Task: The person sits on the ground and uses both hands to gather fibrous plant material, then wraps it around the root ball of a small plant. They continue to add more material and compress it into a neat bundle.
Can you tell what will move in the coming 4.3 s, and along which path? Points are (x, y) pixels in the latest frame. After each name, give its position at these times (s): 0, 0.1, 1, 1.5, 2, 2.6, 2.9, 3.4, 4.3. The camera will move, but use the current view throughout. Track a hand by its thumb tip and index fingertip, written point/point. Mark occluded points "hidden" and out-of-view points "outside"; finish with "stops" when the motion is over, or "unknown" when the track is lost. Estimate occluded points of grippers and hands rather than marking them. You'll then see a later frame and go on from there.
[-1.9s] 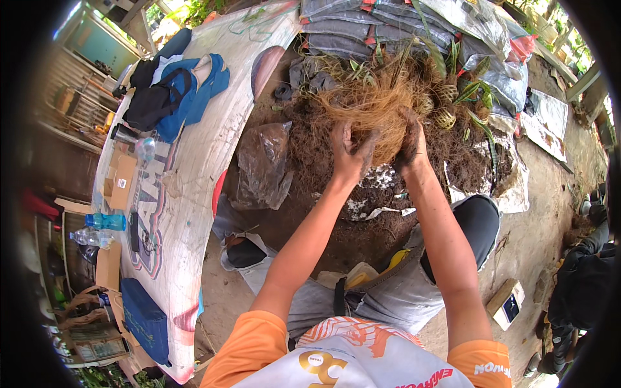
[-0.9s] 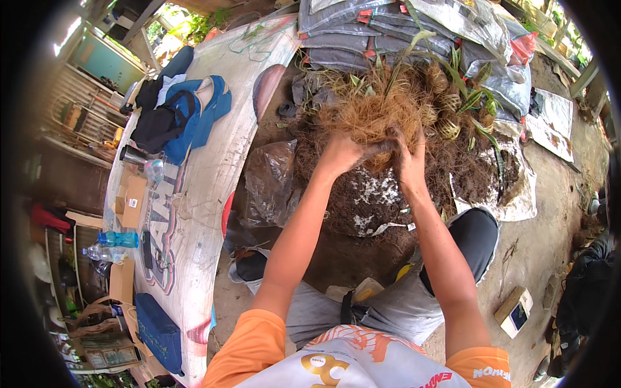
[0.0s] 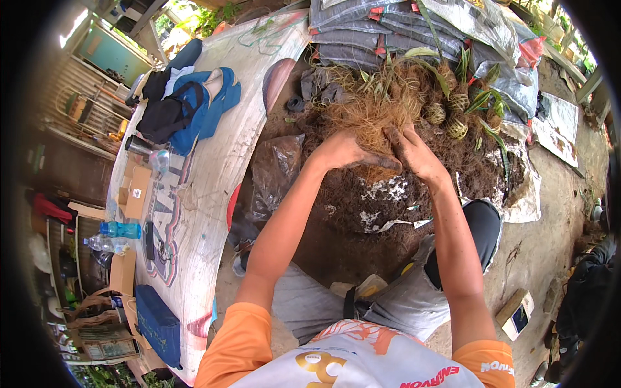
small plant wrapped in brown coconut fiber: (376, 131) (374, 133) (358, 128) (384, 133) (395, 127) (384, 144) (385, 143) (389, 140) (347, 172)
left hand: (384, 163)/(388, 132) (381, 170)/(387, 139) (359, 142)/(362, 126) (385, 172)/(386, 140) (378, 171)/(385, 125) (377, 180)/(380, 140) (348, 161)/(344, 109) (380, 184)/(382, 134) (344, 157)/(355, 149)
right hand: (388, 132)/(386, 125) (386, 138)/(384, 135) (365, 148)/(381, 115) (372, 162)/(373, 126) (379, 141)/(378, 128) (374, 155)/(371, 135) (389, 139)/(385, 131) (374, 153)/(370, 142) (369, 153)/(372, 139)

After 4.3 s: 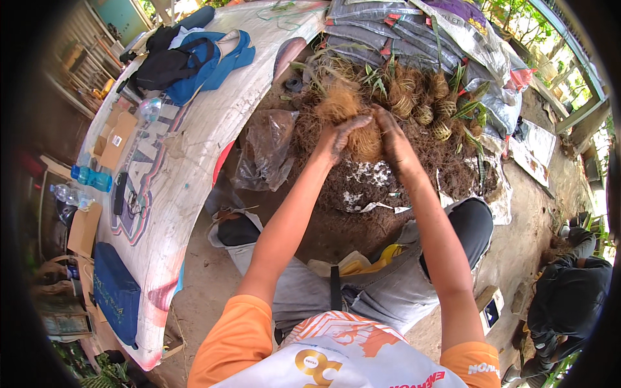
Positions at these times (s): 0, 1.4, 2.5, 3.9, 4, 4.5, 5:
small plant wrapped in brown coconut fiber: (356, 131) (322, 156) (316, 159) (341, 137) (324, 134) (323, 133) (348, 138)
yellow-green twine: hidden (333, 66) (326, 70) (406, 95) (398, 91) (397, 100) (394, 109)
left hand: (357, 117)/(364, 114) (315, 142)/(322, 145) (306, 149)/(312, 152) (344, 119)/(349, 119) (326, 115)/(331, 114) (328, 111)/(332, 111) (350, 116)/(354, 118)
right hand: (386, 112)/(380, 109) (346, 92)/(348, 90) (330, 75)/(331, 77) (443, 88)/(438, 85) (460, 85)/(457, 83) (459, 101)/(468, 92) (405, 105)/(399, 112)

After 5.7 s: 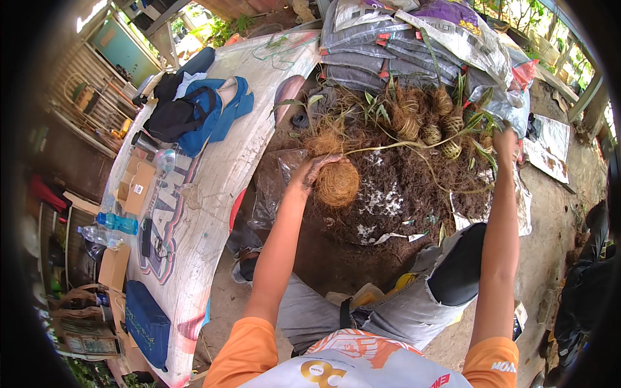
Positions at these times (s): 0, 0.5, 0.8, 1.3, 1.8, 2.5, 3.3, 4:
small plant wrapped in brown coconut fiber: (336, 179) (355, 178) (347, 179) (358, 184) (339, 185) (344, 178) (320, 173) (356, 167)
yellow-green twine: (412, 145) (411, 177) (411, 139) (402, 173) (399, 143) (410, 149) (420, 135) (417, 168)
left hand: (335, 158)/(341, 160) (359, 154)/(362, 155) (348, 157)/(354, 158) (358, 162)/(363, 161) (339, 164)/(345, 163) (343, 155)/(350, 158) (318, 152)/(326, 152) (363, 143)/(369, 145)
right hand: (496, 127)/(503, 120) (381, 138)/(384, 141) (432, 122)/(429, 115) (390, 138)/(385, 136) (423, 127)/(419, 131) (425, 126)/(428, 107) (507, 111)/(506, 112) (391, 137)/(388, 140)

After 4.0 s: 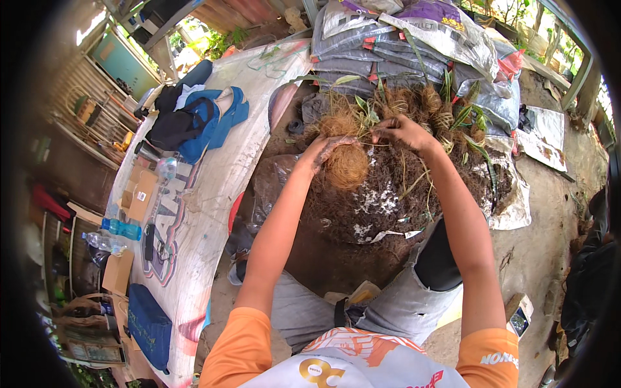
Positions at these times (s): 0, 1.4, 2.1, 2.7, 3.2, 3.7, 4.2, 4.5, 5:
small plant wrapped in brown coconut fiber: (345, 163) (363, 137) (342, 143) (329, 152) (304, 114) (346, 153) (302, 153) (308, 152) (334, 174)
yellow-green twine: (404, 160) (437, 147) (423, 134) (400, 147) (406, 81) (398, 173) (409, 151) (413, 154) (391, 179)
left hand: (350, 140)/(357, 142) (370, 115)/(373, 114) (347, 122)/(355, 130) (338, 129)/(347, 136) (300, 89)/(310, 87) (344, 130)/(354, 132) (307, 133)/(316, 137) (308, 131)/(317, 134) (335, 147)/(346, 154)
right hand: (376, 132)/(374, 136) (488, 42)/(483, 53) (526, 63)/(517, 50) (530, 53)/(523, 45) (513, 102)/(511, 97) (370, 119)/(368, 132) (520, 95)/(520, 108) (530, 135)/(532, 146) (375, 135)/(368, 134)

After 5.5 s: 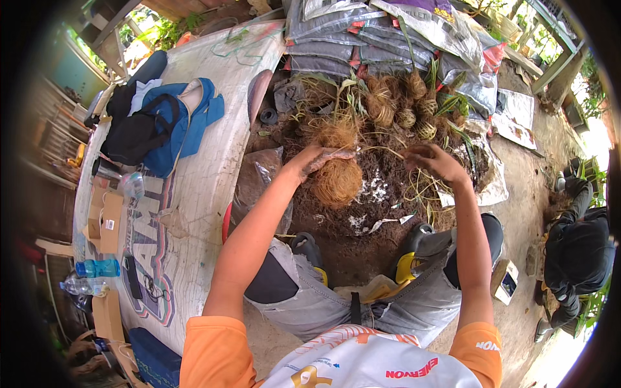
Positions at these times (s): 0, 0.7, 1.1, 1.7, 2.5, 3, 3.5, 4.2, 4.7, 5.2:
small plant wrapped in brown coconut fiber: (338, 178) (349, 189) (347, 187) (333, 170) (349, 190) (348, 182) (349, 180) (335, 151) (358, 180) (344, 155)
yellow-green twine: (403, 160) (427, 161) (428, 162) (413, 161) (433, 167) (437, 168) (437, 168) (421, 174) (431, 170) (421, 175)
left hand: (337, 143)/(348, 155) (353, 159)/(360, 166) (355, 161)/(359, 164) (337, 147)/(344, 150) (357, 166)/(360, 169) (357, 157)/(365, 157) (352, 156)/(357, 157) (318, 130)/(325, 134) (354, 153)/(358, 151) (330, 137)/(334, 141)
right hand: (406, 156)/(400, 152) (383, 167)/(374, 157) (385, 168)/(381, 166) (427, 139)/(421, 145) (378, 176)/(375, 171) (392, 163)/(390, 157) (386, 167)/(385, 162) (346, 193)/(341, 201) (377, 151)/(375, 158) (362, 168)/(357, 178)

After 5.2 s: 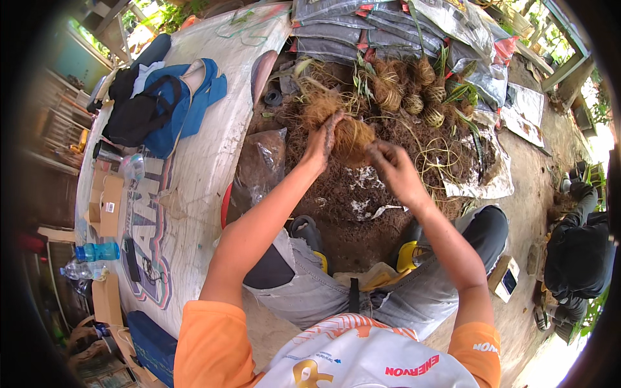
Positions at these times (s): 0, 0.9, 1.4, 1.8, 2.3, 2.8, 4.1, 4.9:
small plant wrapped in brown coconut fiber: (349, 136) (347, 146) (358, 139) (354, 145) (350, 135) (353, 133) (352, 159) (339, 129)
yellow-green twine: (429, 160) (432, 162) (428, 169) (425, 165) (429, 164) (422, 166) (382, 148) (352, 139)
left hand: (335, 116)/(339, 121) (346, 120)/(346, 119) (339, 119)/(349, 132) (341, 111)/(343, 108) (338, 110)/(342, 110) (331, 116)/(343, 123) (350, 125)/(352, 122) (319, 102)/(325, 105)
right hand: (368, 149)/(362, 159) (383, 135)/(382, 147) (349, 161)/(347, 170) (375, 146)/(370, 150) (378, 139)/(373, 151) (357, 153)/(349, 159) (386, 132)/(387, 143) (363, 154)/(359, 165)

